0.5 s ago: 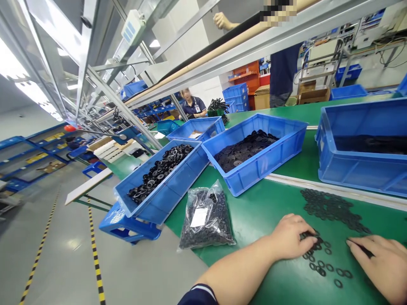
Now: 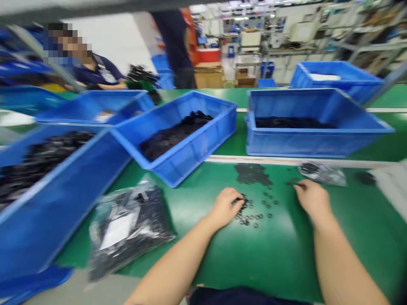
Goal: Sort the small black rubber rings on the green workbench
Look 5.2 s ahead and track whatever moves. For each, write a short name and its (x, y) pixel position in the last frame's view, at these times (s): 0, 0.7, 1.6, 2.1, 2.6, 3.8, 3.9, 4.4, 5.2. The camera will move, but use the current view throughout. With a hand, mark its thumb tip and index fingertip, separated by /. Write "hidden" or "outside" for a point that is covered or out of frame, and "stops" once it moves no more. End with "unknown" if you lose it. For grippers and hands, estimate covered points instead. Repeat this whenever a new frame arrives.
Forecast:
right hand: (298, 186)/(297, 187) (291, 186)/(288, 187) (294, 189)/(290, 190) (281, 202)/(277, 206) (277, 202)/(281, 204) (267, 202)/(265, 204) (266, 201)/(264, 204) (263, 200)/(266, 201) (280, 187)/(284, 192)

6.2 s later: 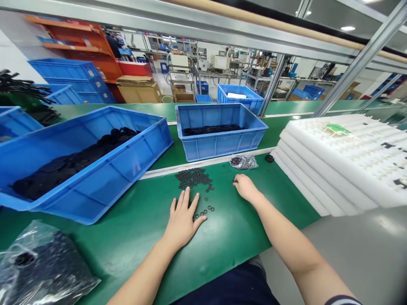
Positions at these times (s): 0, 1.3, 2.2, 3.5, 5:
bunch of loose black rubber rings: (200, 214) (202, 212) (202, 212) (202, 212) (181, 208)
left hand: (204, 215)/(199, 195) (221, 174)/(222, 172) (153, 234)/(150, 227) (224, 172)/(225, 173) (202, 215)/(204, 214)
right hand: (235, 182)/(234, 183) (237, 184)/(234, 185) (220, 202)/(218, 205) (213, 226)/(214, 223) (237, 177)/(236, 177)

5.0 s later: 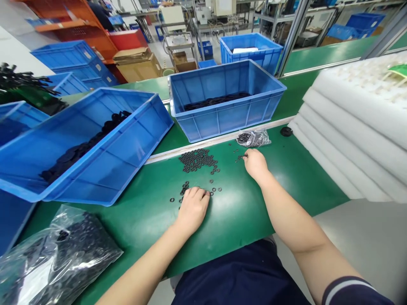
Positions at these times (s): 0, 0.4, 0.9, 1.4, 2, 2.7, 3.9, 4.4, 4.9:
bunch of loose black rubber rings: (186, 191) (186, 193) (184, 195) (194, 192) (184, 195) (182, 197) (183, 197) (181, 194) (184, 191)
left hand: (207, 199)/(210, 197) (202, 191)/(206, 182) (202, 188)/(211, 180) (190, 180)/(192, 174) (202, 186)/(210, 172) (211, 196)/(207, 189) (213, 193)/(213, 182) (207, 188)/(210, 186) (211, 195)/(212, 194)
right hand: (246, 158)/(245, 157) (243, 163)/(242, 162) (236, 169)/(233, 169) (236, 170)/(232, 169) (234, 170)/(231, 171) (214, 191)/(216, 194) (237, 163)/(235, 166) (210, 183)/(208, 188) (240, 160)/(237, 156)

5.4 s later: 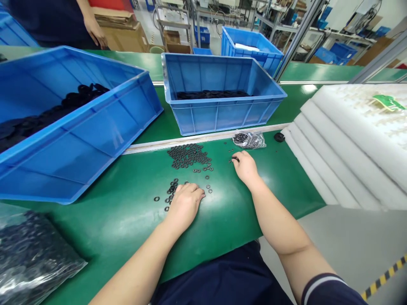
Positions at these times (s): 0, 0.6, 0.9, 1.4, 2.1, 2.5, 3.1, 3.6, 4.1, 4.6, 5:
bunch of loose black rubber rings: (173, 192) (173, 194) (173, 191) (173, 187) (170, 191) (173, 194) (179, 198) (173, 198) stops
left hand: (203, 192)/(202, 196) (215, 207)/(205, 184) (204, 195)/(189, 171) (202, 197)/(191, 181) (194, 190)/(197, 194) (190, 185)/(192, 186) (173, 175)/(174, 176) (158, 170)/(155, 166) (153, 167)/(154, 165) (147, 166)/(150, 165) (146, 166)/(151, 165)
right hand: (234, 159)/(231, 158) (240, 156)/(238, 157) (239, 158)/(237, 158) (236, 159)/(234, 161) (222, 169)/(220, 169) (209, 176)/(206, 177) (205, 186)/(207, 170) (197, 188)/(200, 161) (189, 169)/(197, 149) (205, 174)/(210, 159) (192, 158)/(201, 144)

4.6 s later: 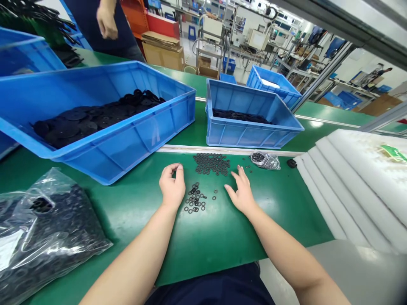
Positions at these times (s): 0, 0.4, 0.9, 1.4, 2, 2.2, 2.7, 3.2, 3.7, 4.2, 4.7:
bunch of loose black rubber rings: (195, 199) (195, 199) (196, 196) (196, 198) (203, 195) (203, 197) (200, 195) (208, 197) (199, 189) (212, 195) (216, 196)
left hand: (181, 164)/(182, 164) (181, 164)/(182, 164) (200, 219)/(201, 193) (227, 233)/(225, 198) (217, 215)/(216, 201) (218, 211)/(216, 205) (221, 210)/(220, 210) (212, 196)/(212, 194) (225, 195)/(223, 194) (222, 194)/(221, 196) (243, 175)/(243, 174)
right hand: (226, 182)/(231, 170) (216, 166)/(225, 155) (204, 204)/(205, 194) (224, 190)/(219, 189) (230, 192)/(228, 188) (221, 206)/(221, 203) (227, 199)/(226, 197) (217, 202)/(218, 202) (236, 188)/(235, 190) (251, 172)/(249, 171) (249, 179)/(247, 178)

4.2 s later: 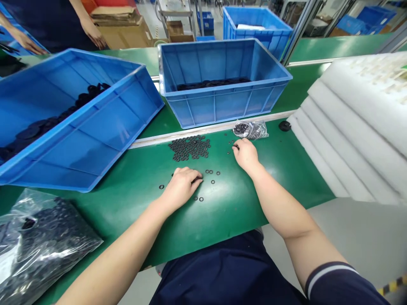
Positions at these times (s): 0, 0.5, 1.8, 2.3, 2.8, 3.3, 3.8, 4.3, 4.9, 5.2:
bunch of loose black rubber rings: (192, 182) (198, 183) (188, 180) (189, 178) (190, 183) (173, 180) (172, 185) (173, 184) (169, 186) (168, 183)
left hand: (201, 180)/(201, 182) (224, 154)/(224, 153) (190, 174)/(192, 174) (193, 177)/(194, 177) (196, 181)/(196, 181) (199, 181)/(198, 185) (200, 188)/(201, 185) (196, 179)/(199, 178) stops
right hand: (235, 148)/(233, 148) (234, 156)/(232, 157) (217, 173)/(219, 174) (230, 148)/(230, 141) (235, 149)/(233, 149) (237, 147)/(236, 147) (234, 149)/(233, 149) (230, 151)/(228, 151) (210, 173)/(211, 176) (209, 179)/(209, 182)

